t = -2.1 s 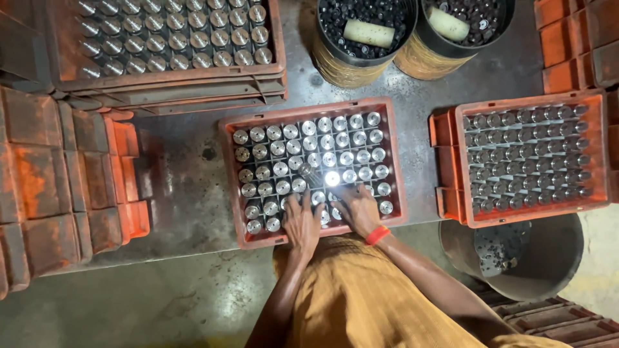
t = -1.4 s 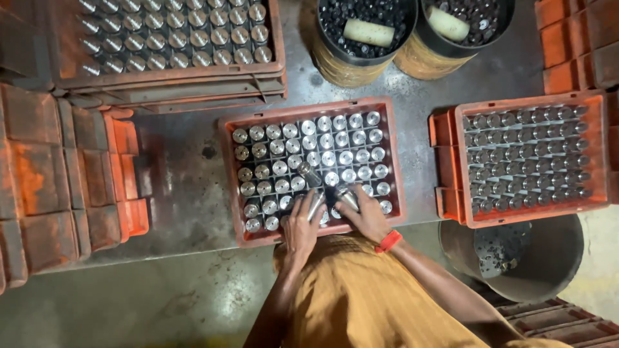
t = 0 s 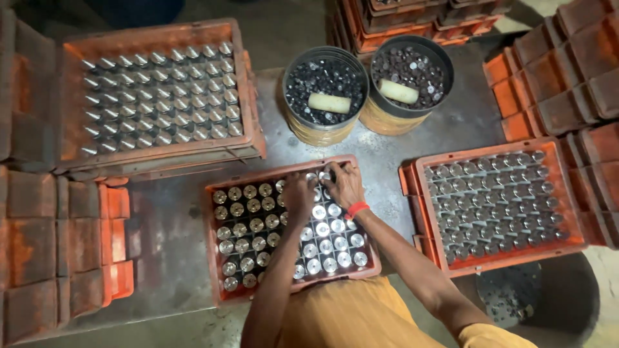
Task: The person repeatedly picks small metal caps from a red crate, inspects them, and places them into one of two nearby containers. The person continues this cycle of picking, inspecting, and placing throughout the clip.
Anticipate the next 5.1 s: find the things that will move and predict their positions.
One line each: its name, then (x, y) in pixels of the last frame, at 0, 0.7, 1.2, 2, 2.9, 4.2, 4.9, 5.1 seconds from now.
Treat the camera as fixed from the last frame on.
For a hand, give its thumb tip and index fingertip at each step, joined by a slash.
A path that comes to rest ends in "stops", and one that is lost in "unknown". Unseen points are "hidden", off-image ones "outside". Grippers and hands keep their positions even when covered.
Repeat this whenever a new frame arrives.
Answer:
shiny metal cylinder: hidden hidden hidden hidden (318, 215) (299, 255) (323, 229) (323, 229)
shiny metal cylinder: hidden hidden hidden hidden (335, 211) (346, 222) (338, 226) (338, 226)
shiny metal cylinder: hidden hidden hidden hidden hidden (311, 248) (327, 245) (328, 243)
shiny metal cylinder: hidden hidden hidden hidden hidden (326, 245) (341, 243) (343, 241)
left hand: (318, 176)/(308, 166) (311, 193)/(313, 178) (323, 188)/(312, 180) (321, 209)/(317, 199) (323, 232)/(320, 214) (293, 240)/(305, 246) (325, 250)/(325, 238) (331, 249)/(318, 239)
right hand: (321, 180)/(326, 165) (339, 193)/(336, 182) (328, 194)/(331, 187) (338, 205)/(338, 195) (343, 225)/(346, 210) (347, 232)/(351, 212) (347, 242)/(346, 231) (341, 247)/(345, 229)

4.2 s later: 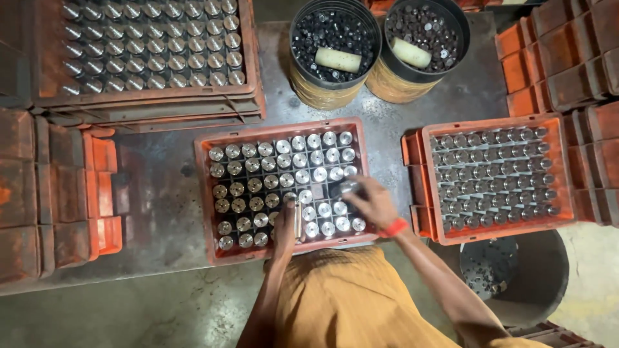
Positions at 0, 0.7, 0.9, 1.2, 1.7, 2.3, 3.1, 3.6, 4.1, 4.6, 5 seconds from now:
shiny metal cylinder: (296, 218) (321, 193) stops
shiny metal cylinder: (309, 213) (324, 211) (324, 209) (312, 211) (322, 211) hidden hidden hidden hidden hidden hidden
shiny metal cylinder: (324, 210) (339, 208) (339, 208) (355, 209) (338, 209) hidden hidden hidden hidden hidden hidden
shiny metal cylinder: hidden hidden hidden hidden hidden hidden hidden (352, 171) (376, 183) (352, 175) hidden
left hand: (290, 203)/(302, 211) (321, 216)/(322, 204) (327, 215)/(314, 205) (321, 213)/(315, 207) (321, 228)/(325, 213) (359, 190)/(348, 185) (344, 188)/(347, 179) (351, 158)/(340, 148) (326, 133)/(341, 143) (332, 161)/(336, 150) (290, 196)/(291, 189)
right hand: (346, 197)/(352, 177) (346, 208)/(345, 196) (338, 213)/(344, 195) (366, 207)/(370, 196) (349, 225)/(347, 210) (351, 212)/(357, 197) (356, 222)/(358, 205) (343, 175)/(352, 159) (368, 181)/(365, 173) (351, 188)/(353, 171) (337, 141)/(347, 126)

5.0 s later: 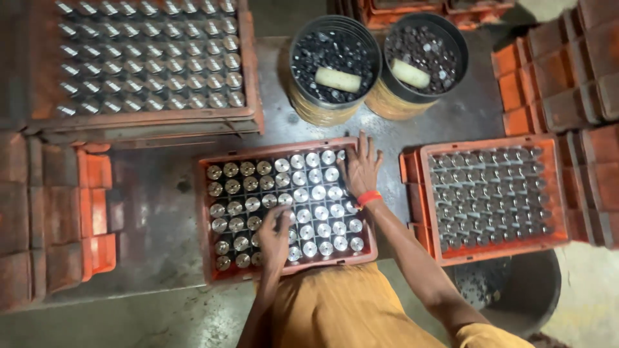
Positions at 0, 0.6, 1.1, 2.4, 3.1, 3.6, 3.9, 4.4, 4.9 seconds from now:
handful of small dark caps: hidden hidden hidden (412, 51) (440, 52) (349, 186) (283, 257) (220, 286) (215, 295)
left hand: (288, 214)/(289, 206) (237, 251)/(239, 245) (238, 250)/(235, 244) (262, 324)/(258, 317) outside/(271, 347) (307, 277)/(309, 266) (283, 253)/(293, 243) (208, 271)/(218, 273) (202, 277)/(213, 285)
right hand: (336, 159)/(346, 144) (369, 162)/(361, 161) (361, 178)/(369, 164) (406, 45)/(412, 41) (446, 19)/(438, 22) (349, 174)/(344, 180) (277, 268)/(274, 262) (247, 248)/(248, 238) (241, 259)/(241, 254)

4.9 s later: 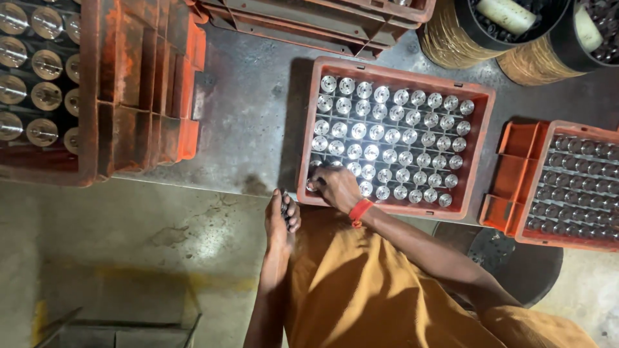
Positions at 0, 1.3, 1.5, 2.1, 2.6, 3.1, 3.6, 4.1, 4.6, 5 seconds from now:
handful of small dark caps: (286, 212) (332, 206) (330, 206) (335, 207) (327, 203) (337, 201) (338, 203) (370, 208) (356, 205) (384, 208)
left hand: (277, 191)/(286, 202) (331, 191)/(334, 199) (328, 188)/(332, 200) (334, 188)/(339, 198) (323, 182)/(331, 194) (343, 186)/(348, 178) (335, 184)/(341, 188) (377, 194)/(379, 195) (359, 187)/(367, 193) (391, 191)/(393, 181)
right hand: (314, 185)/(315, 180) (339, 196)/(332, 183) (348, 190)/(346, 180) (352, 188)/(349, 177) (373, 189)/(373, 181) (366, 191)/(363, 183) (382, 198)/(383, 193) (386, 201)/(379, 189) (390, 195)/(392, 192) (395, 200)/(390, 191)

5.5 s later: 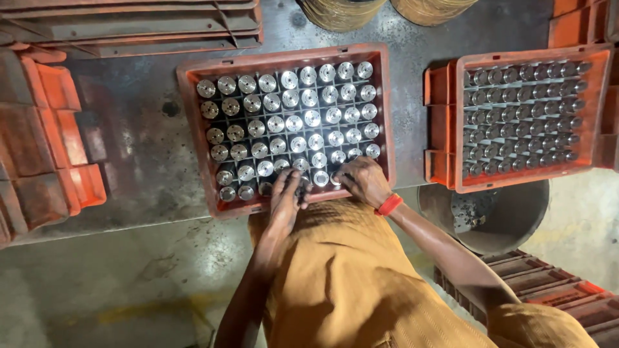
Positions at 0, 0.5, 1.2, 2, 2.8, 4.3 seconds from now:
handful of small dark caps: (300, 190) (317, 186) (336, 186) (316, 189) (229, 207) hidden
left hand: (296, 174)/(301, 171) (316, 166)/(325, 163) (338, 175)/(336, 157) (314, 176)/(316, 171) (222, 200)/(221, 191) (232, 166)/(209, 163)
right hand: (340, 178)/(341, 176) (349, 172)/(348, 162) (349, 173)/(345, 165) (378, 166)/(377, 159) (249, 174)/(247, 167) (350, 97)/(352, 89)

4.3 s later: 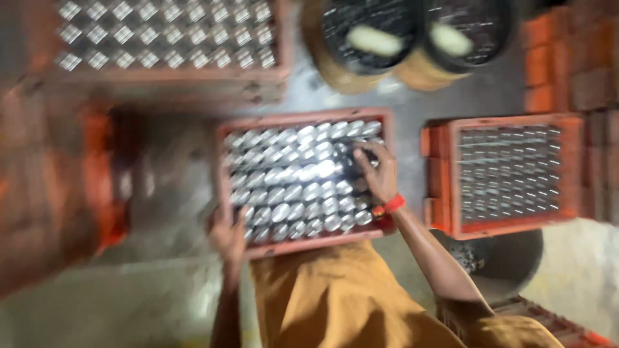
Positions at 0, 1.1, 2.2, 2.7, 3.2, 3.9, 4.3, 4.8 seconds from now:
handful of small dark caps: hidden (460, 4) (283, 206) (270, 224) (268, 234) (274, 233) (302, 229) (290, 233)
left hand: (245, 208)/(223, 205) (220, 203)/(195, 205) (271, 202)/(282, 194) (258, 208)/(273, 208) (262, 213)/(267, 212) (269, 216)/(273, 208) (306, 221)/(306, 207) (283, 215)/(291, 217)
right hand: (359, 151)/(360, 145) outside (273, 199)/(273, 199) (290, 204)/(290, 195) (283, 208)/(286, 201) (299, 208)/(301, 204) (308, 220)/(300, 217) (315, 209)/(318, 204)

